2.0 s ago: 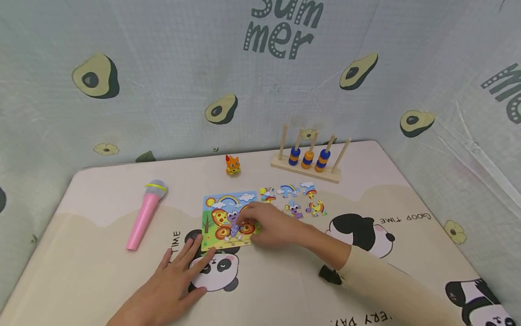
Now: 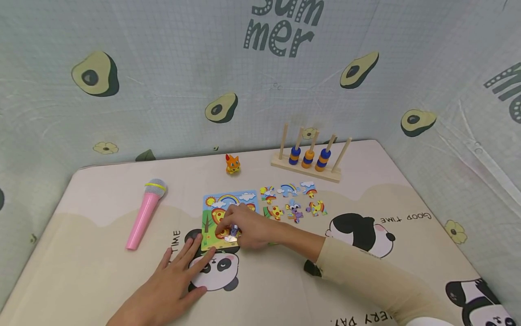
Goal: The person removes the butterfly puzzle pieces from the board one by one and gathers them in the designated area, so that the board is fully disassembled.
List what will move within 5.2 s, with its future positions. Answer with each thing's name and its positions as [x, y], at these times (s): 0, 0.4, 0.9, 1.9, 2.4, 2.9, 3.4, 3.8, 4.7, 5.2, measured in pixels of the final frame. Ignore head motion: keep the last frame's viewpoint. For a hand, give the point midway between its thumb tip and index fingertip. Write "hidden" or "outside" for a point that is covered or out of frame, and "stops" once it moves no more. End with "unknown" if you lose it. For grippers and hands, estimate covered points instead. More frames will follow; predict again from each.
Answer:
puzzle piece with purple butterfly body: [231, 235] [231, 235] [231, 234] [238, 234] [249, 232] [266, 231] [280, 230] [290, 229] [301, 232] [300, 232]
right hand: [227, 237] [226, 238] [226, 238] [231, 237] [246, 236] [262, 235] [275, 234] [287, 232] [296, 237] [296, 237]

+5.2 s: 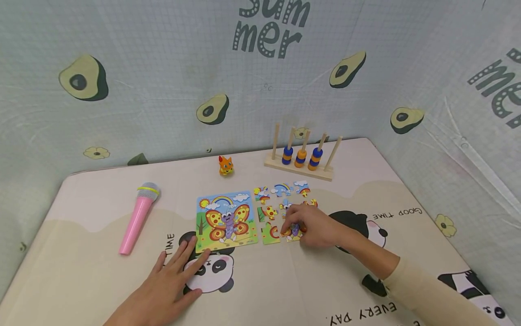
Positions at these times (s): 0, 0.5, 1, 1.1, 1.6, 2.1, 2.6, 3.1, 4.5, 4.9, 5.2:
puzzle piece with orange lower wing: [243, 232] [243, 232] [243, 232] [243, 232] [243, 232] [243, 232] [243, 231] [243, 231] [249, 230] [259, 228] [269, 227]
right hand: [290, 236] [290, 237] [283, 231] [276, 228] [250, 228] [239, 229] [236, 230] [236, 231] [245, 231] [254, 230] [263, 228]

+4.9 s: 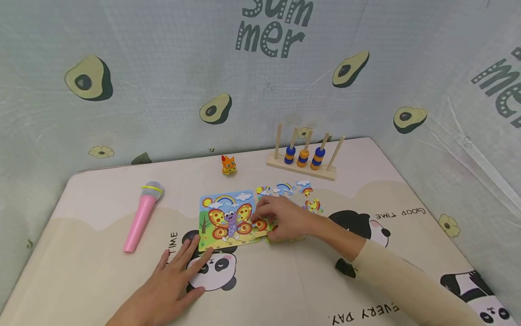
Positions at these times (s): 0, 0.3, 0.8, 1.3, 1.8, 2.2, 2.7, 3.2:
puzzle piece with orange lower wing: [261, 227] [271, 226] [286, 226] [303, 224] [316, 224] [318, 226] stops
right hand: [257, 229] [265, 227] [281, 227] [297, 225] [309, 225] [313, 227] stops

